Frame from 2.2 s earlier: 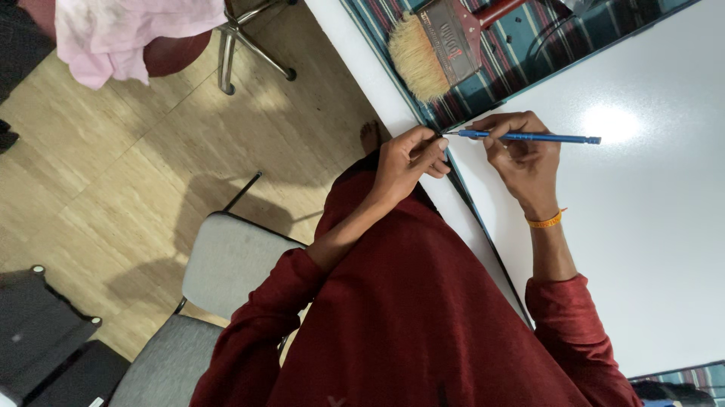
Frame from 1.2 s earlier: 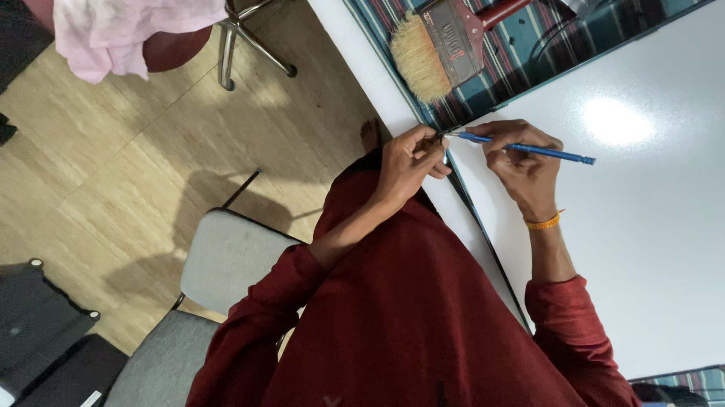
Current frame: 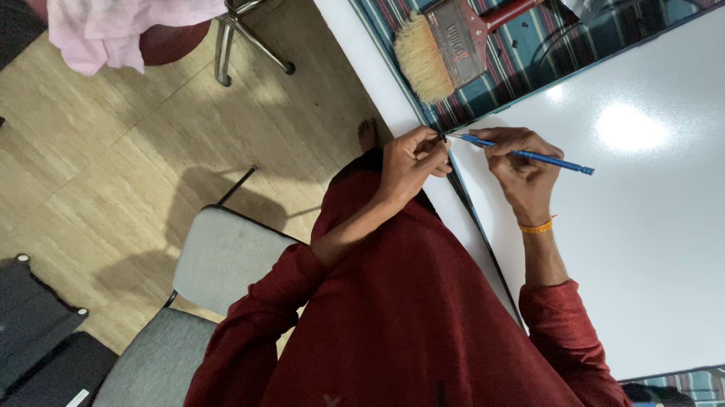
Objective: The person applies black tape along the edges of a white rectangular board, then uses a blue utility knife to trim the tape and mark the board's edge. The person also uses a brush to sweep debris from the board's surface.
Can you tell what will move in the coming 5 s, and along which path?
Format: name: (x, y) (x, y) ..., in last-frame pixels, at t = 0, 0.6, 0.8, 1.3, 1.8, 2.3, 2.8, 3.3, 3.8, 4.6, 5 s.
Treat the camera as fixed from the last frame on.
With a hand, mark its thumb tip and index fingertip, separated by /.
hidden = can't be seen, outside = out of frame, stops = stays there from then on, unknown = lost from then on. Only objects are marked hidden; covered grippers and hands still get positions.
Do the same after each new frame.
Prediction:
blue utility knife: (522, 154) (527, 151) (533, 149) (466, 135) (592, 110) (590, 193) (594, 250) (554, 288) (577, 330) (632, 347) (638, 353)
left hand: (448, 144)/(449, 147) (450, 143)/(449, 148) (449, 143)/(447, 148) (447, 145)/(447, 147) (420, 122)/(442, 127) (457, 129)/(455, 131) (405, 90)/(404, 87) (545, 260)/(553, 260) (546, 262)/(548, 260) (423, 193)/(424, 190) (382, 149)/(356, 166)
right hand: (492, 148)/(494, 151) (495, 146)/(498, 147) (497, 142)/(502, 141) (442, 138)/(449, 131) (553, 93)/(579, 107) (564, 174)/(581, 185) (577, 229)/(592, 240) (540, 269)/(556, 277) (559, 301)/(580, 316) (602, 361)/(612, 352) (613, 357)/(615, 351)

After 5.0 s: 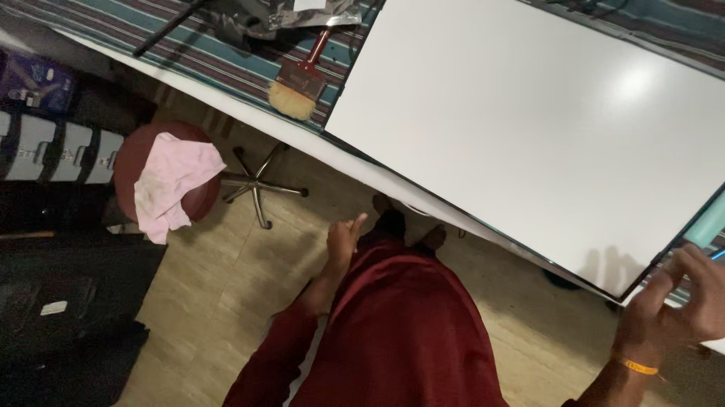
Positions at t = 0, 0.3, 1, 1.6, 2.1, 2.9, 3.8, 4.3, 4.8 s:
white rectangular board: (538, 127) (538, 127) (538, 127) (538, 127) (530, 140) outside (656, 103) (654, 109) (654, 109)
wide paintbrush with red handle: (302, 79) (302, 79) (302, 79) (302, 79) (302, 79) (302, 79) (302, 79) (302, 79) (360, 38)
left hand: (364, 214)/(354, 239) (399, 220)/(391, 228) (482, 272)/(484, 273) (550, 153)/(562, 133) (606, 40)/(592, 32) (592, 147)/(589, 147) (602, 186)/(595, 193) (397, 88)/(377, 84) (358, 63)/(338, 54)
right hand: (685, 267)/(676, 259) (579, 262)/(583, 253) (518, 300)/(519, 286) (504, 279)/(497, 267) (476, 217)/(467, 210) outside (650, 1)/outside (645, 81)/(637, 74) (414, 146)/(408, 138)

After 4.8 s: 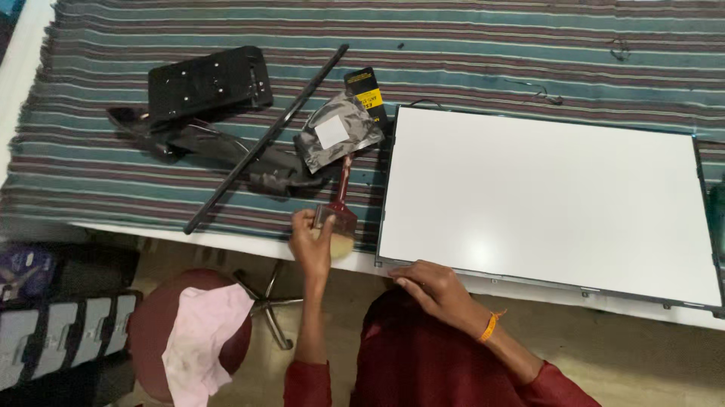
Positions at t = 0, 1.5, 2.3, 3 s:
wide paintbrush with red handle: (338, 217) (442, 152) (341, 196) (376, 210)
left hand: (333, 214)/(314, 211) (391, 276)/(393, 259) (322, 199)/(325, 194) (341, 195)/(335, 185)
right hand: (402, 281)/(394, 274) (445, 168)/(451, 157) (415, 214)/(417, 205) outside

